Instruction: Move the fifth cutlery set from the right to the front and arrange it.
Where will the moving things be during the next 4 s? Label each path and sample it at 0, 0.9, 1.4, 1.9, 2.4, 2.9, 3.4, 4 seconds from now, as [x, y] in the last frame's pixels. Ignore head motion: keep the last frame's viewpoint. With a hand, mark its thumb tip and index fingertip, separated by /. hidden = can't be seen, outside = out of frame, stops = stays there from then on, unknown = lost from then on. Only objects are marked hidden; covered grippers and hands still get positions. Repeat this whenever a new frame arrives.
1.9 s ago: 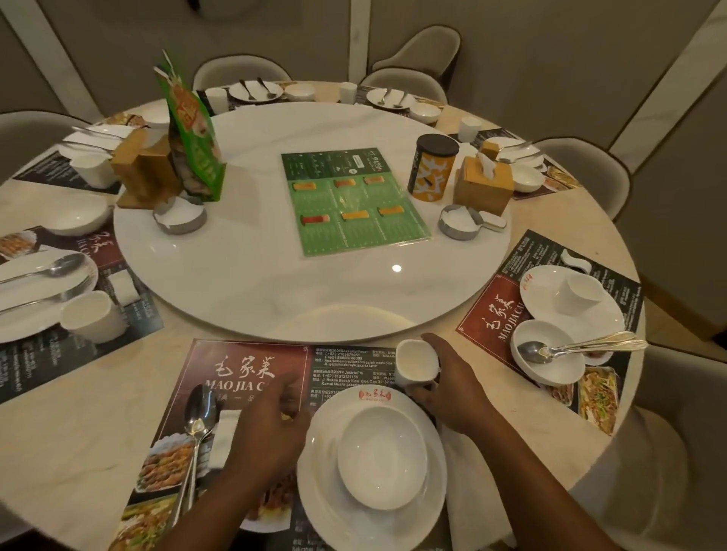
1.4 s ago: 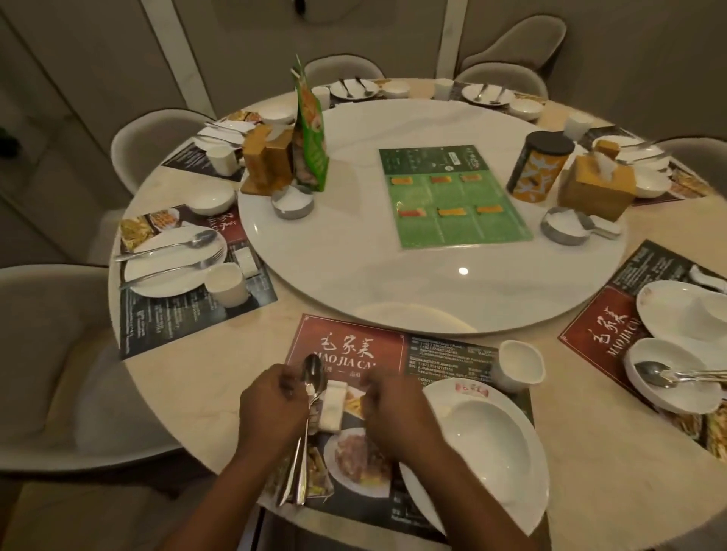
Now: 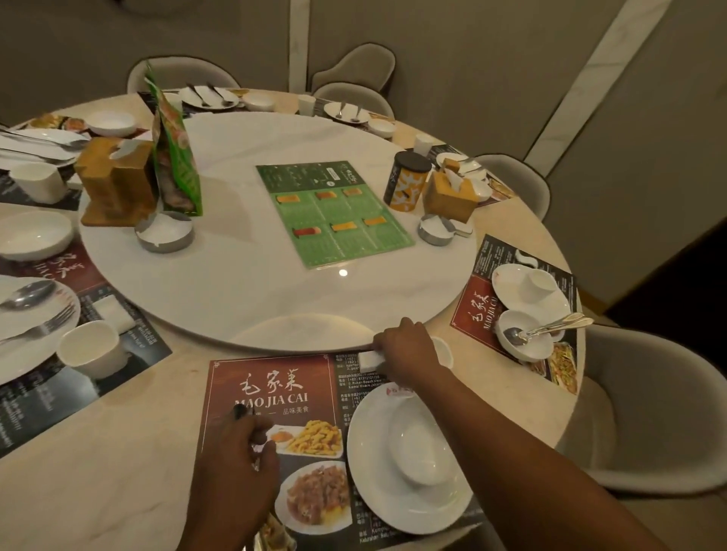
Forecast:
white plate with red logo: [409, 458] [409, 458] [409, 458] [414, 457] [374, 466] [352, 466] stops
small white bowl: [424, 441] [424, 441] [424, 441] [424, 441] [385, 449] [364, 448] [358, 444] [413, 426]
left hand: [275, 448]/[274, 424] [331, 447]/[333, 424] [359, 448]/[346, 421] [359, 462]/[361, 428] [310, 472]/[322, 439] [260, 466]/[262, 450] [230, 469]/[236, 466] [332, 455]/[330, 427]
right hand: [385, 363]/[379, 350] [392, 364]/[389, 357] [422, 349]/[420, 340] [453, 422]/[469, 401] [430, 426]/[418, 432] [394, 435]/[403, 415] [324, 499]/[361, 398] [376, 469]/[424, 390]

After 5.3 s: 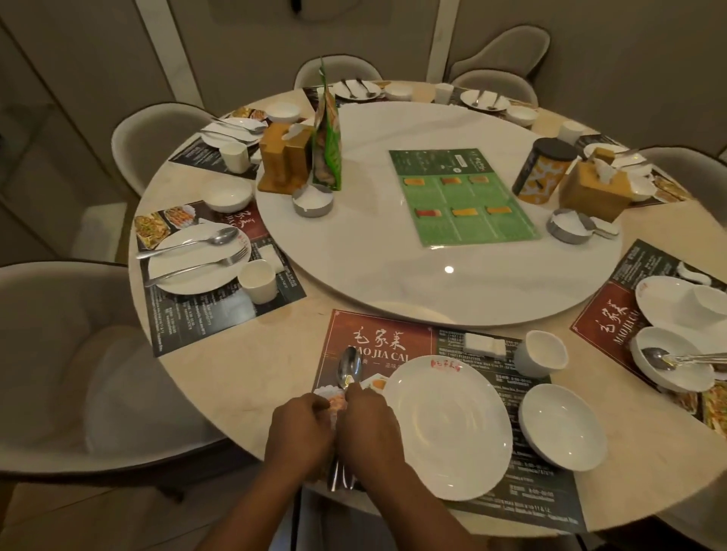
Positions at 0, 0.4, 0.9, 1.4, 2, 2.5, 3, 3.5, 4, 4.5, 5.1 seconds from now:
metal spoon: [346, 392] [341, 408] [426, 424] [426, 423] [434, 422] [429, 425] [425, 423] [423, 423] [417, 428] stops
metal fork: [336, 460] [334, 429] [343, 414] [346, 413] [471, 430] stops
left hand: [323, 411]/[326, 396] [330, 412]/[336, 403] [352, 407]/[346, 400] [349, 406]/[346, 412] [466, 428]/[458, 418] [443, 424]/[427, 392] [435, 424]/[428, 395] [434, 421]/[423, 391] [386, 402]/[391, 385] [379, 400]/[378, 390] [380, 400]/[379, 394]
right hand: [342, 402]/[342, 389] [347, 398]/[349, 392] [427, 415]/[427, 411] [428, 411]/[424, 411] [462, 410]/[462, 403] [469, 409]/[470, 409] [470, 404]/[470, 404] [468, 404]/[467, 403] [502, 459]/[512, 429] [496, 450]/[502, 426] [497, 447]/[507, 423]

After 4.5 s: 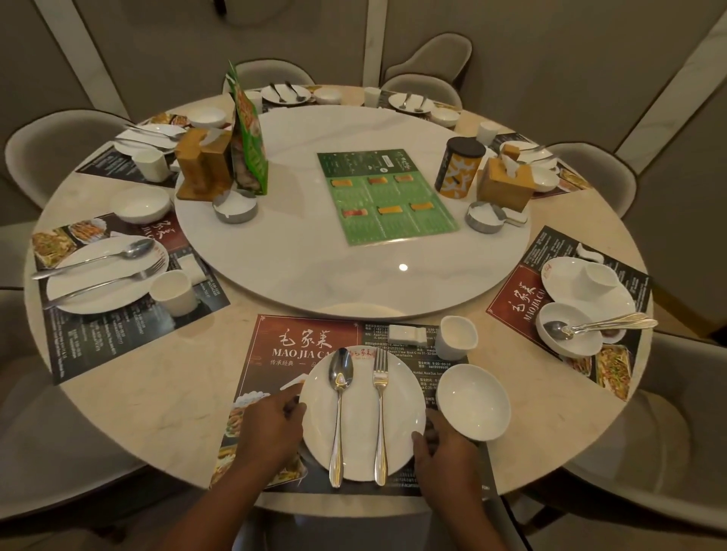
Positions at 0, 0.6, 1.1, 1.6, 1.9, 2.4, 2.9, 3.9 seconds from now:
small white bowl: [473, 401] [473, 401] [465, 397] [337, 342] [272, 331] [274, 334] stops
left hand: [300, 399]/[301, 390] [301, 399]/[302, 393] [355, 381]/[353, 362] [307, 332]/[313, 319] [248, 331]/[250, 313] [250, 336]/[252, 318] [236, 327]/[233, 318] [305, 417]/[309, 386]
right hand: [413, 432]/[419, 408] [413, 429]/[423, 405] [433, 428]/[477, 361] [305, 381]/[349, 303] [236, 361]/[284, 289] [245, 363]/[281, 296] [275, 330]/[308, 290] [418, 412]/[421, 385]

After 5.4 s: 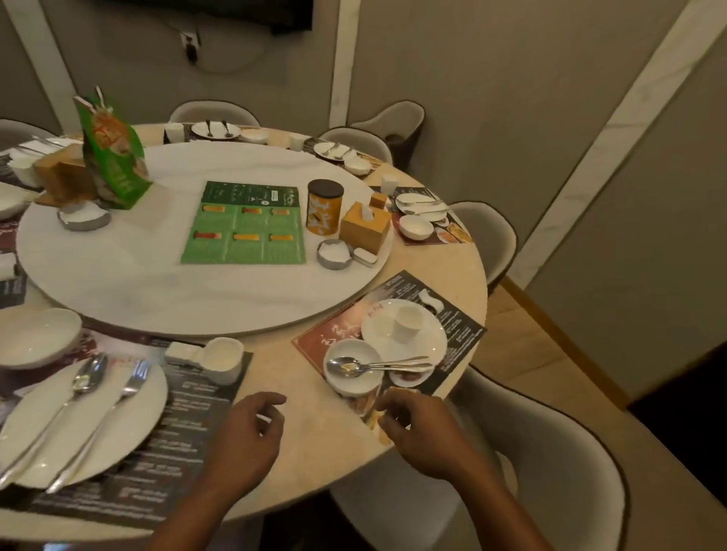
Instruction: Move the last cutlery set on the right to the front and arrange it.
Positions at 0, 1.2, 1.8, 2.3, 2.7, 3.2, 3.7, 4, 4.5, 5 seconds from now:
white teacup: [408, 323] [417, 315] [437, 254] stops
white chopstick rest: [431, 301] [431, 301] [431, 301] [431, 301] [428, 299] [423, 286] [382, 289] stops
left hand: [279, 414]/[290, 402] [402, 325]/[388, 306] [416, 314]/[402, 297] [420, 303]/[406, 286] [416, 299]/[401, 283] [419, 283]/[410, 283] [394, 304]/[380, 293] [389, 308]/[374, 296] [390, 310]/[375, 297] [397, 307]/[382, 294]
right hand: [381, 417]/[375, 408] [408, 332]/[409, 300] [421, 269]/[422, 250] [413, 278]/[420, 262] [427, 306]/[432, 289] [430, 295]/[426, 280] [396, 282]/[383, 280] [393, 281]/[381, 282] [393, 283]/[380, 282] [418, 275]/[414, 249]

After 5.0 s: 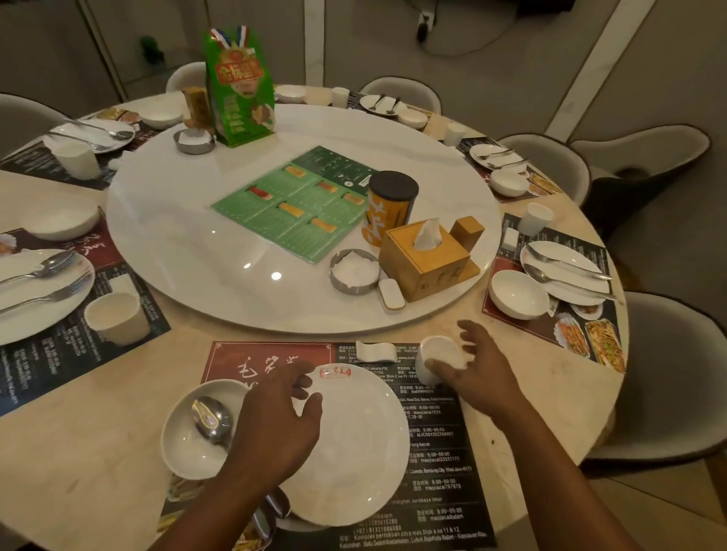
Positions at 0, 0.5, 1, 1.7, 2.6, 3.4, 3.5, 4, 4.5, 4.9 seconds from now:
small white bowl: [204, 429] [204, 429] [204, 429] [204, 429] [229, 399] [235, 367] stops
metal spoon: [227, 441] [227, 441] [227, 441] [227, 441] [239, 423] [242, 389] [240, 390] [241, 390] [322, 395] [319, 445]
metal fork: [246, 462] [246, 462] [246, 462] [246, 462] [249, 441] [250, 405] [249, 406] [252, 409] [245, 401] [211, 446]
left hand: [320, 390]/[314, 357] [328, 413]/[321, 376] [286, 408]/[278, 374] [177, 475]/[170, 439] [189, 417]/[189, 376] [194, 377]/[195, 342] [194, 378]/[195, 342] [195, 422]/[203, 425] [256, 412]/[259, 409] [223, 466]/[229, 467]
right hand: [425, 363]/[458, 321] [416, 378]/[447, 352] [412, 392]/[448, 362] [398, 454]/[411, 425] [260, 394]/[262, 379] [260, 364]/[268, 352] [260, 372]/[269, 366] [252, 387]/[262, 374] [324, 417]/[327, 401] [314, 456]/[321, 433]

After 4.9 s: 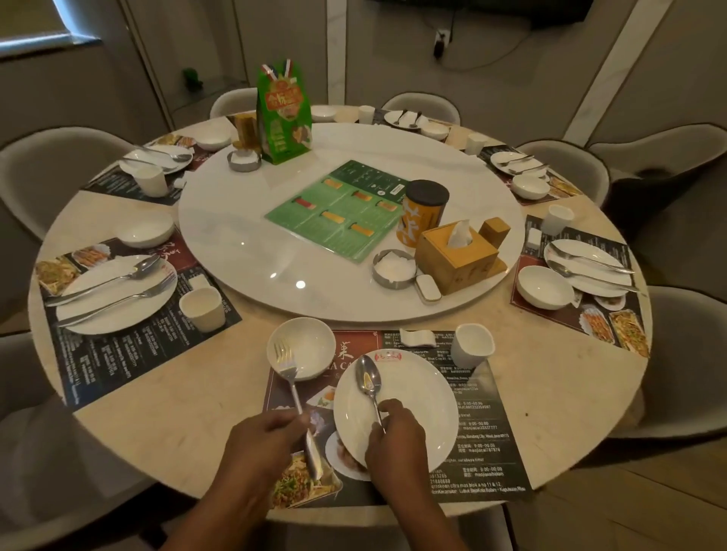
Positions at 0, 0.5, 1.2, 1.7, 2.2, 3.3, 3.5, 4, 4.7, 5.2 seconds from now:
metal fork: [298, 403] [307, 435] [343, 444] [418, 415] [418, 406] [418, 412] stops
left hand: [309, 419]/[314, 419] [320, 460]/[322, 465] [352, 466]/[355, 471] [419, 436]/[433, 440] [388, 399]/[372, 382] [381, 399]/[376, 380] [382, 399]/[376, 380] [384, 400]/[375, 379] [391, 427]/[344, 389] [397, 441]/[343, 386]
right hand: [375, 420]/[379, 402] [373, 416]/[377, 405] [392, 414]/[389, 414] [414, 414]/[420, 402] [411, 398]/[413, 383] [414, 406]/[415, 395] [414, 405]/[415, 395] [416, 405]/[419, 388] [459, 416]/[450, 392] [457, 416]/[449, 390]

